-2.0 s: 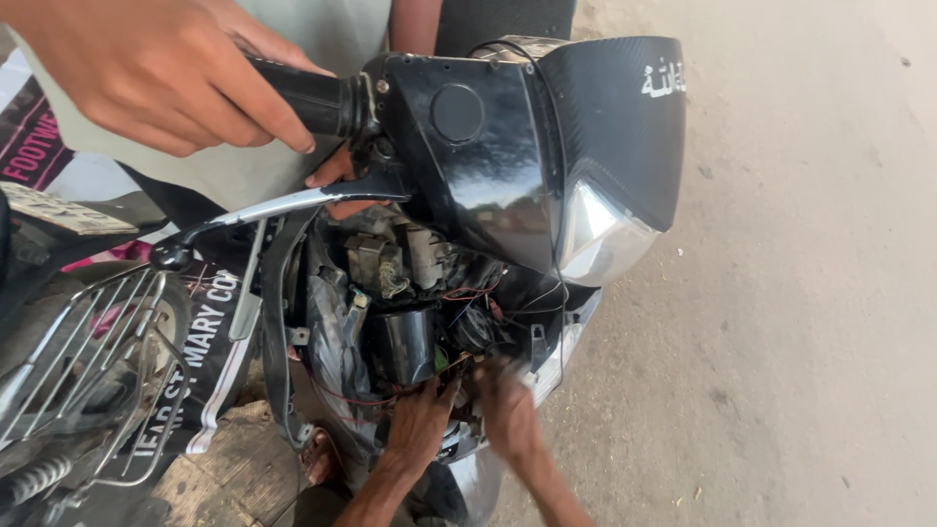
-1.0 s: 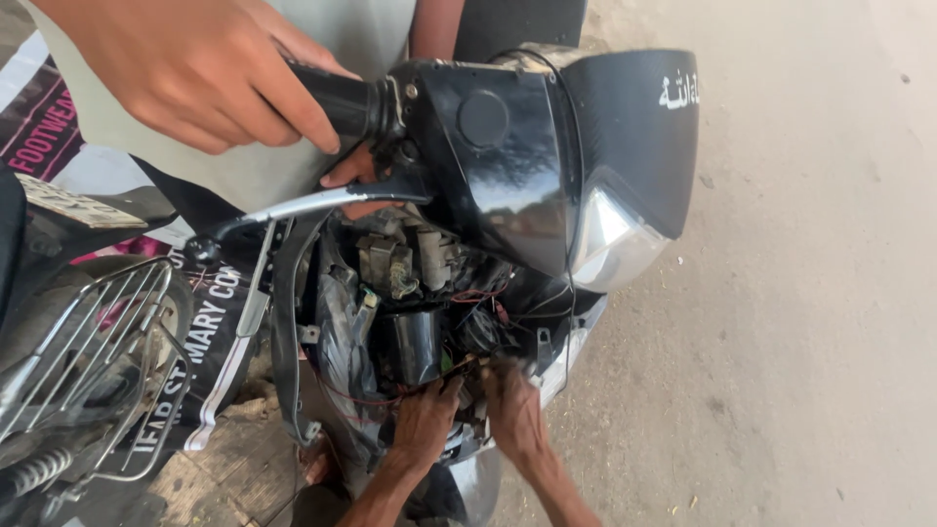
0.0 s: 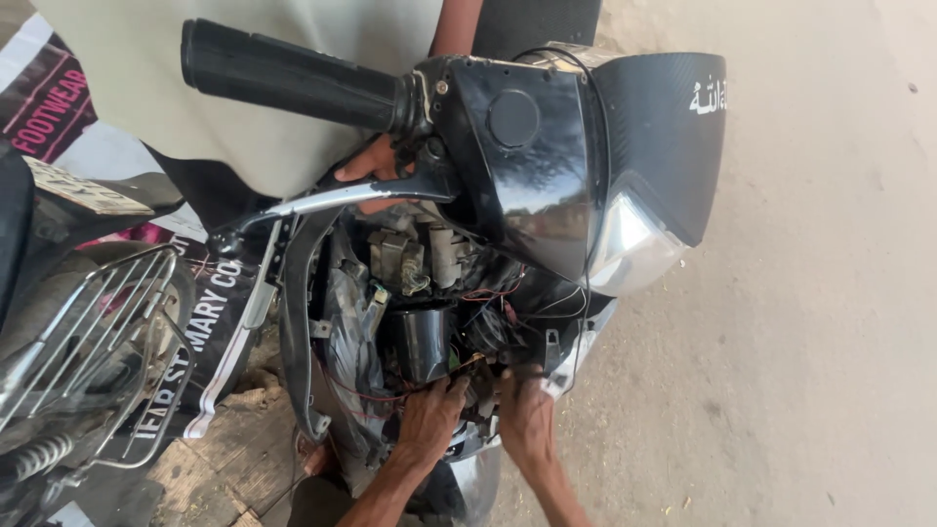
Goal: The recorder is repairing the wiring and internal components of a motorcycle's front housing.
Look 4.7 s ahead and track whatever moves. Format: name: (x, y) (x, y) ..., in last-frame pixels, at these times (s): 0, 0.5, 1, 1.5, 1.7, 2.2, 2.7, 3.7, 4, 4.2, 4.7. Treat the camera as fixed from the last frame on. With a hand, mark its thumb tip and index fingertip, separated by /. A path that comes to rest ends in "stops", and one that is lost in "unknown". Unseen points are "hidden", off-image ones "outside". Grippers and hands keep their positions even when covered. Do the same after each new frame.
silver ring spanner: (521, 373) (462, 430) (515, 369) (466, 438) (469, 430) (528, 388) (548, 426) (464, 429) (495, 402) (527, 352) (493, 422)
right hand: (510, 373)/(509, 371) (463, 408)/(468, 409) (510, 364)/(509, 372) (463, 414)/(467, 409) (469, 412)/(470, 406) (511, 377)/(511, 384) (522, 409)/(523, 409) (471, 419)/(467, 408) (483, 396)/(495, 394) (518, 352)/(519, 362) (480, 403)/(480, 405)

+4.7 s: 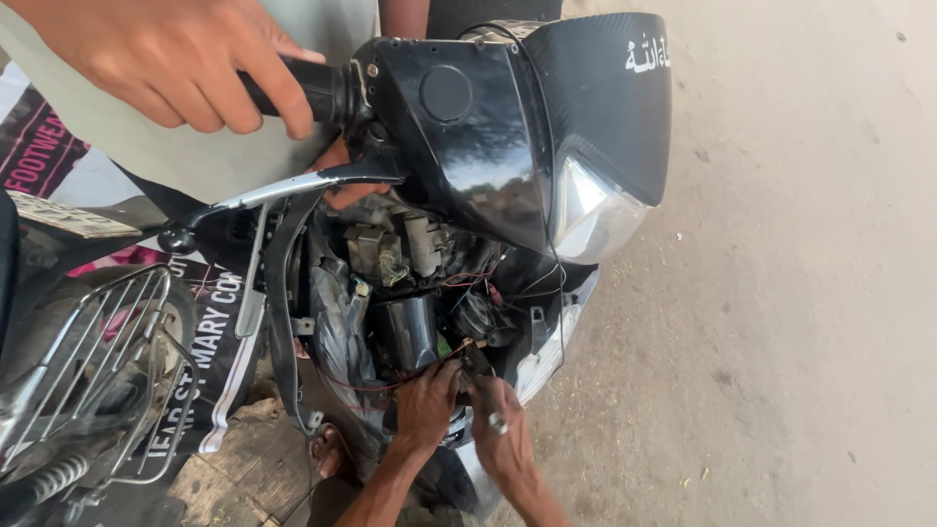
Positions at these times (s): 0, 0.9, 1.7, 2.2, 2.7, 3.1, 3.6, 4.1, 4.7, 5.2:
silver ring spanner: (489, 404) (504, 377) (519, 365) (502, 381) (494, 393) (517, 342) (527, 415) (520, 407) (523, 344) (518, 395)
right hand: (475, 386)/(475, 388) (494, 376)/(492, 376) (502, 362)/(499, 359) (491, 381)/(489, 371) (481, 384)/(483, 378) (512, 341)/(508, 345) (505, 403)/(508, 393) (495, 394)/(498, 384) (505, 346)/(501, 347) (503, 385)/(496, 378)

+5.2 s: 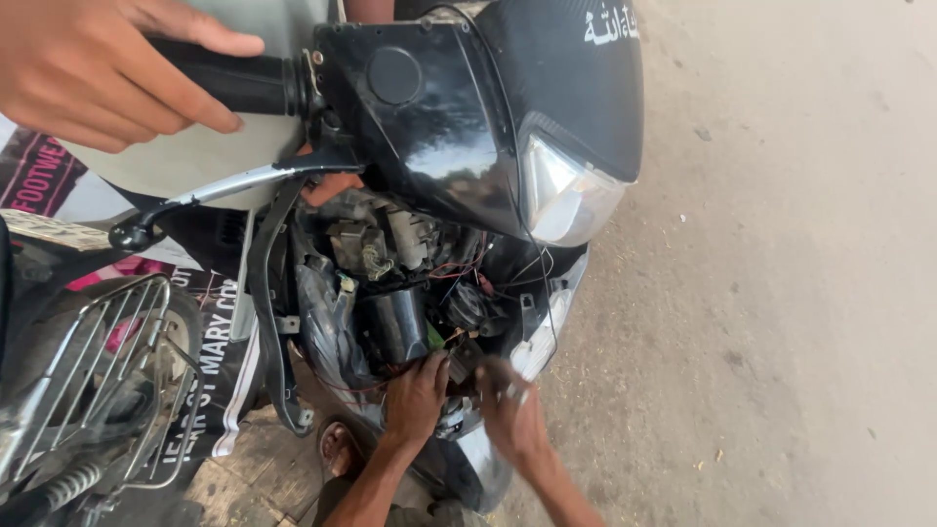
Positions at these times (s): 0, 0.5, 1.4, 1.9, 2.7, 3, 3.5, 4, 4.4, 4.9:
silver ring spanner: (502, 381) (497, 355) (464, 340) (467, 335) (469, 338) (471, 340) (472, 337) (481, 380) (504, 384) (470, 342)
left hand: (447, 362)/(444, 352) (447, 364)/(444, 353) (442, 406)/(450, 425) (430, 414)/(429, 427) (421, 409)/(422, 419) (424, 411)/(421, 426) (425, 414)/(422, 428) (454, 425)/(456, 432) (499, 453)/(500, 446) (450, 372)/(443, 344)
right hand: (486, 372)/(479, 366) (483, 357)/(479, 365) (459, 359)/(459, 352) (458, 348)/(462, 342) (460, 352)/(465, 348) (459, 352)/(464, 347) (466, 351)/(468, 343) (465, 370)/(467, 356) (496, 387)/(489, 392) (457, 349)/(459, 351)

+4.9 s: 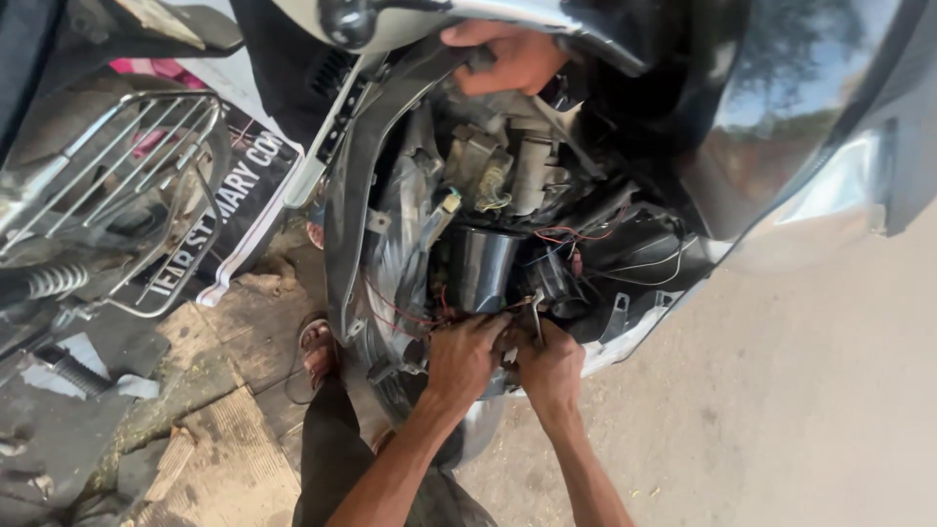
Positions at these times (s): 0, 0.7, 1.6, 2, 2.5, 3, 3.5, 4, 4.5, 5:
silver ring spanner: (537, 325) (554, 347) (564, 371) (575, 420) (573, 417) (569, 419) (574, 420) (558, 363) (550, 343) (559, 334)
left hand: (497, 346)/(503, 314) (498, 333)/(506, 320) (504, 307)/(507, 310) (497, 313)/(488, 312) (507, 312)/(502, 310) (511, 310)/(506, 309) (509, 309)/(510, 319) (499, 314)/(503, 316) (498, 347)/(503, 337) (510, 326)/(513, 337)
right hand: (521, 326)/(518, 328) (519, 324)/(517, 326) (539, 339)/(534, 335) (549, 383)/(544, 364) (546, 386)/(536, 381) (541, 387)/(534, 386) (546, 387)/(537, 387) (545, 354)/(543, 349) (530, 327)/(536, 321) (533, 319)/(537, 310)

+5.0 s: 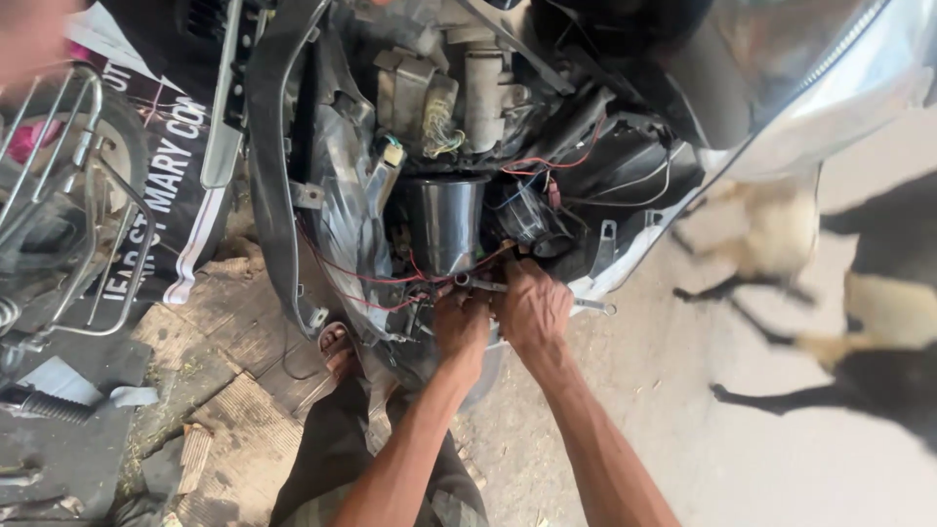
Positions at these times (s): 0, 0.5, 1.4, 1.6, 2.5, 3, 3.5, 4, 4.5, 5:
silver ring spanner: (534, 294) (530, 294) (532, 294) (537, 299) (512, 307) (532, 298) (560, 402) (556, 406) (553, 409) (534, 358)
left hand: (481, 293)/(488, 304) (477, 292)/(480, 308) (486, 290)/(489, 299) (478, 298)/(482, 287) (467, 282)/(462, 302) (474, 276)/(483, 277) (460, 273)/(458, 270) (451, 274)/(456, 276) (458, 274)/(464, 273) (453, 280)/(454, 276)
right hand: (503, 283)/(508, 271) (508, 286)/(510, 289) (503, 284)/(501, 272) (498, 283)/(497, 262) (484, 288)/(487, 280) (512, 298)/(517, 312) (539, 401)/(534, 408) (537, 405)/(539, 418) (533, 409)/(535, 424) (509, 345)/(502, 323)

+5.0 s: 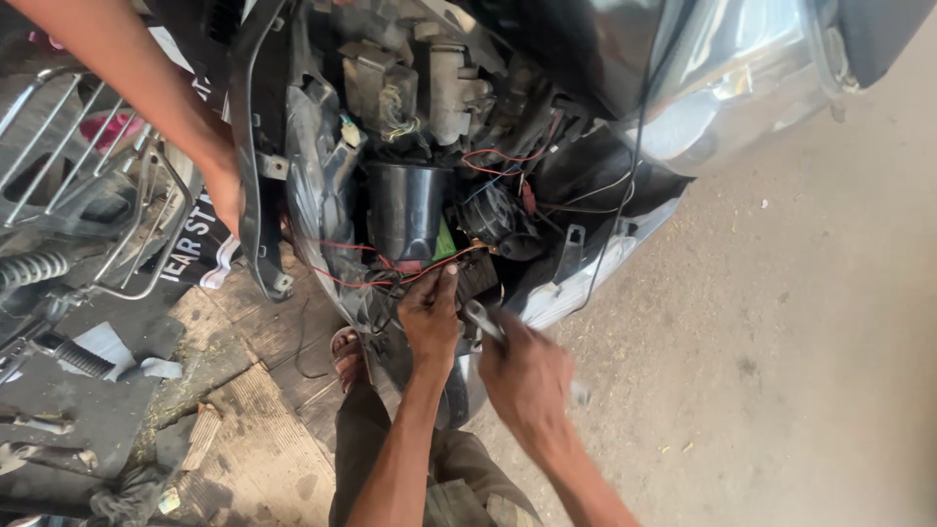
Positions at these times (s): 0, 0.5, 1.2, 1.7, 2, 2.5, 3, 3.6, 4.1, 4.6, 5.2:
silver ring spanner: (520, 348) (514, 303) (499, 284) (505, 284) (502, 293) (506, 277) (495, 312) (494, 284) (473, 267) (460, 270) (450, 259)
left hand: (451, 269)/(454, 267) (455, 286)/(455, 285) (459, 289)/(453, 296) (436, 278)/(426, 252) (457, 268)/(472, 258) (468, 273)/(477, 278) (464, 268)/(474, 273) (439, 271)/(469, 256) (441, 273)/(462, 237) (492, 206)/(515, 202) (469, 218)/(474, 221)
right hand: (496, 333)/(492, 312) (480, 295)/(481, 282) (459, 277)/(466, 261) (478, 276)/(474, 260) (477, 285)/(470, 264) (482, 279)/(469, 286) (478, 291)/(474, 265) (471, 280)/(459, 282) (466, 250)/(453, 256) (459, 248)/(442, 238) (460, 242)/(454, 252)

